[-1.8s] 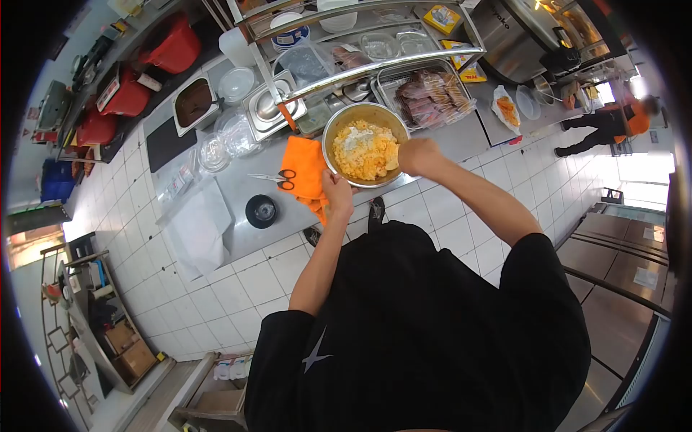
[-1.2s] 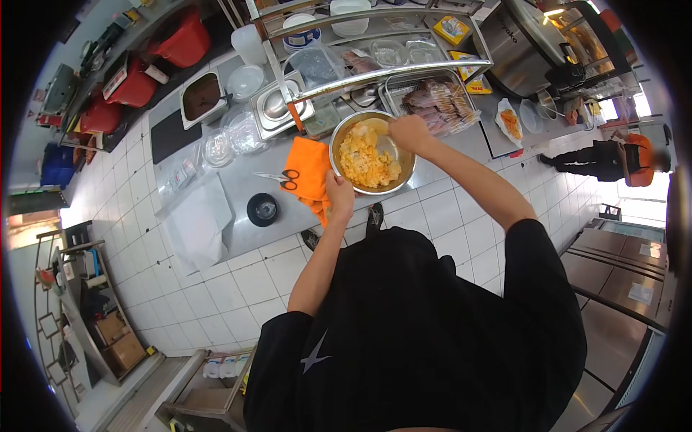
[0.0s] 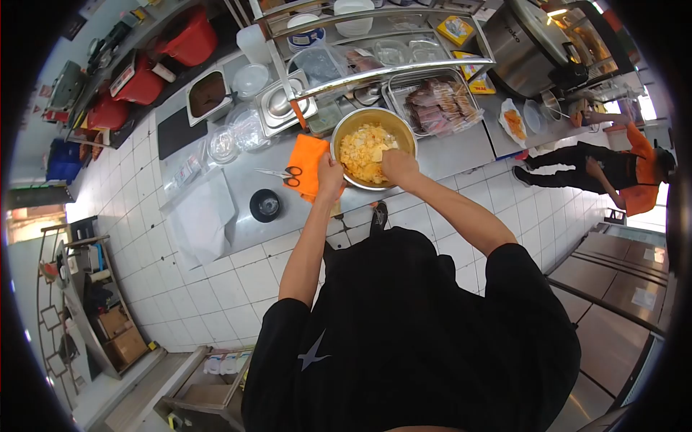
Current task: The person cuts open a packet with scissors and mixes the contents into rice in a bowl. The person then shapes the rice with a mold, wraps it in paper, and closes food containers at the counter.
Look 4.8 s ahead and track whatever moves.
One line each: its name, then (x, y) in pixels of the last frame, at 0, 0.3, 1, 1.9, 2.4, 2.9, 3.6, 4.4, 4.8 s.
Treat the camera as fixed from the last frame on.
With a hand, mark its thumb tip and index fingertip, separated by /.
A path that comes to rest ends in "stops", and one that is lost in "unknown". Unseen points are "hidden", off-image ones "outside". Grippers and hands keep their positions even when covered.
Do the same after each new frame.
white rice paddle: (379, 154) (368, 142) (390, 140) (381, 156) (394, 162) (412, 146) (406, 134) (399, 139) (395, 161)
small black round mold: (266, 205) (266, 205) (266, 205) (266, 205) (266, 205) (367, 148) (366, 151) (362, 154) (347, 169)
portion of orange rice: hidden hidden hidden hidden hidden hidden (370, 147) (365, 150) (349, 166)
left hand: (337, 161)/(339, 158) (336, 162)/(339, 158) (331, 156)/(337, 154) (333, 166)/(339, 162) (279, 213)/(245, 199) (375, 163)/(355, 118) (383, 163)/(345, 121) (378, 169)/(343, 130) (363, 181)/(315, 152)
right hand: (386, 161)/(388, 161) (376, 149)/(379, 151) (408, 144)/(409, 145) (379, 154)/(384, 156) (398, 160)/(400, 171) (423, 144)/(421, 154) (425, 148)/(427, 149) (422, 144)/(418, 156) (405, 162)/(409, 161)

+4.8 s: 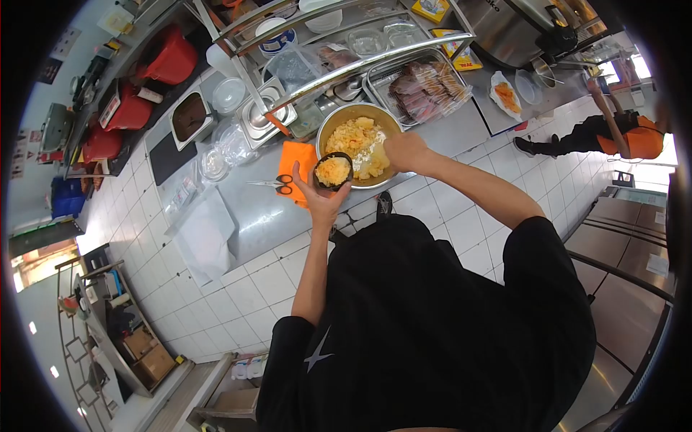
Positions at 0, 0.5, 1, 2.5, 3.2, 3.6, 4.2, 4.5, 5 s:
white rice paddle: (382, 157) (360, 157) (370, 152) (390, 142) (364, 158) (357, 157) (356, 150) (360, 150) (381, 138)
small black round mold: (333, 172) (339, 167) (317, 161) (259, 222) (330, 188) (333, 176) (324, 180) (303, 177) (351, 152)
portion of orange rice: (333, 171) (340, 166) (318, 160) (258, 221) (329, 187) (334, 175) (325, 180) (303, 177) (351, 150)
left hand: (349, 184)/(297, 162) (355, 183)/(305, 153) (335, 174)/(288, 144) (275, 221)/(238, 226) (346, 200)/(296, 174) (348, 191)/(302, 156) (340, 195)/(296, 160) (320, 190)/(273, 160) (366, 166)/(327, 126)
right hand: (392, 156)/(397, 154) (366, 156)/(374, 164) (386, 154)/(383, 167) (396, 149)/(400, 144) (375, 155)/(378, 161) (369, 154)/(369, 166) (362, 147)/(357, 157) (364, 149)/(361, 159) (395, 148)/(393, 152)

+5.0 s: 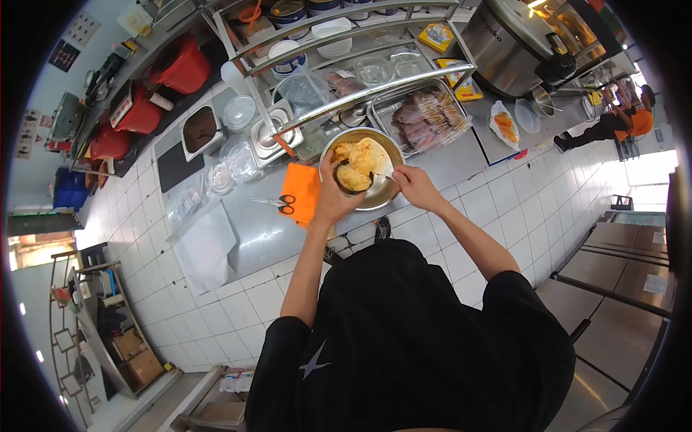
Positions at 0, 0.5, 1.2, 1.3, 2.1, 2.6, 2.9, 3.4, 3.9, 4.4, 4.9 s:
white rice paddle: (382, 165) (386, 169) (376, 171) (375, 163) (361, 174) (380, 175) (374, 188) stops
small black round mold: (353, 177) (365, 168) (360, 177) (362, 178) (359, 172) (314, 199) (273, 234) (197, 250) (204, 247) (246, 204) (331, 164)
portion of orange rice: (353, 176) (366, 167) (361, 177) (362, 178) (336, 190) (315, 199) (275, 233) (246, 238) (226, 242) (210, 245) (210, 245)
left hand: (365, 191)/(331, 151) (376, 185)/(342, 140) (366, 196)/(344, 154) (368, 197)/(347, 157) (376, 184)/(346, 154) (333, 214)/(282, 188) (271, 266)/(235, 230) (201, 269)/(191, 270) (211, 273)/(196, 273) (206, 273)/(201, 274) (202, 276)/(207, 271)
right hand: (394, 176)/(392, 179) (396, 191)/(401, 182) (395, 178)/(398, 186) (394, 171)/(399, 183) (375, 184)/(383, 195) (373, 172)/(373, 164) (277, 217)/(256, 225) (193, 259)/(181, 246) (201, 261)/(189, 246) (237, 219)/(242, 195) (311, 173)/(324, 151)

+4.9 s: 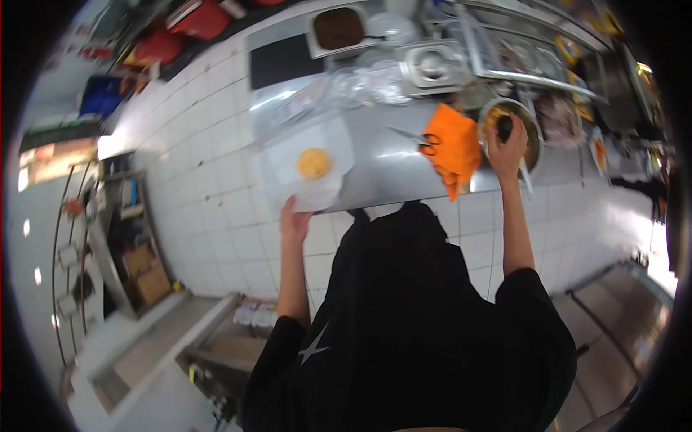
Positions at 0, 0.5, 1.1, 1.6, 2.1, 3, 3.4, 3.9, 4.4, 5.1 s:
left hand: (293, 200)/(297, 194) (286, 206)/(291, 208) (294, 207)/(293, 197) (289, 202)/(289, 194) (297, 217)/(299, 212) (282, 155)/(275, 144) (295, 150)/(288, 133) (287, 172)/(287, 164) (297, 185)/(297, 178) (302, 167)/(297, 165)
right hand: (490, 128)/(513, 115) (338, 181)/(331, 163) (350, 189)/(347, 184) (343, 183)/(338, 176) (358, 199)/(351, 192) (327, 148)/(319, 135) (325, 135)/(325, 127) (334, 164)/(329, 160) (341, 170)/(336, 165) (332, 165)/(330, 150)

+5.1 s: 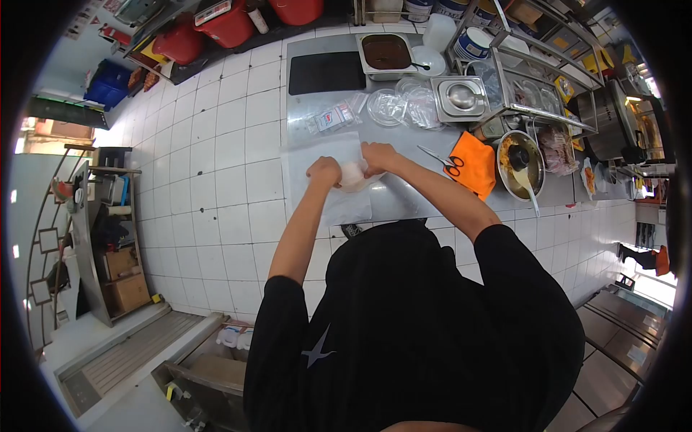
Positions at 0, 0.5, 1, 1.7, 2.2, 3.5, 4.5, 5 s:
white wrapping paper sheet: (350, 175) (348, 178) (349, 159) (479, 213) (523, 247) (627, 252) (647, 185) (639, 184)
left hand: (335, 175)/(329, 174) (340, 187)/(339, 178) (383, 166)/(358, 154) (535, 249)/(530, 241) (565, 252)/(561, 262) (642, 246)/(640, 245) (653, 203)/(653, 203) (651, 193)/(649, 190)
right hand: (368, 176)/(366, 161) (368, 176)/(366, 168) (357, 204)/(368, 183) (529, 248)/(515, 235) (580, 275)/(564, 278) (645, 249)/(642, 248) (657, 189)/(656, 189) (650, 184)/(650, 180)

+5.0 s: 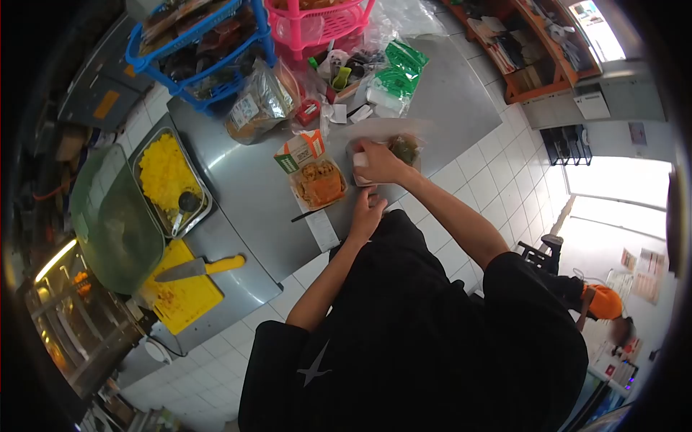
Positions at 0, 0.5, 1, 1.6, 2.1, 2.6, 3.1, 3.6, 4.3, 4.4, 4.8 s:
white takeaway food box: (386, 157) (386, 157) (386, 157) (386, 157) (413, 142) (414, 141) (413, 141) (419, 146) (418, 140) stops
left hand: (385, 200)/(375, 186) (314, 236)/(307, 229) (325, 243)/(313, 233) (367, 158)/(365, 133) (391, 126)/(382, 128) (398, 120)/(393, 119) (398, 129)/(397, 115) (393, 147)/(401, 132) (333, 184)/(323, 183) (327, 180)/(319, 179) (401, 133)/(392, 117)
right hand: (357, 169)/(359, 149) (345, 219)/(335, 206) (338, 215)/(339, 206) (427, 132)/(428, 116) (447, 119)/(442, 110) (436, 110)/(432, 111) (432, 142)/(429, 140) outside (455, 103)/(450, 104) (457, 106)/(450, 104) (447, 116)/(438, 99)

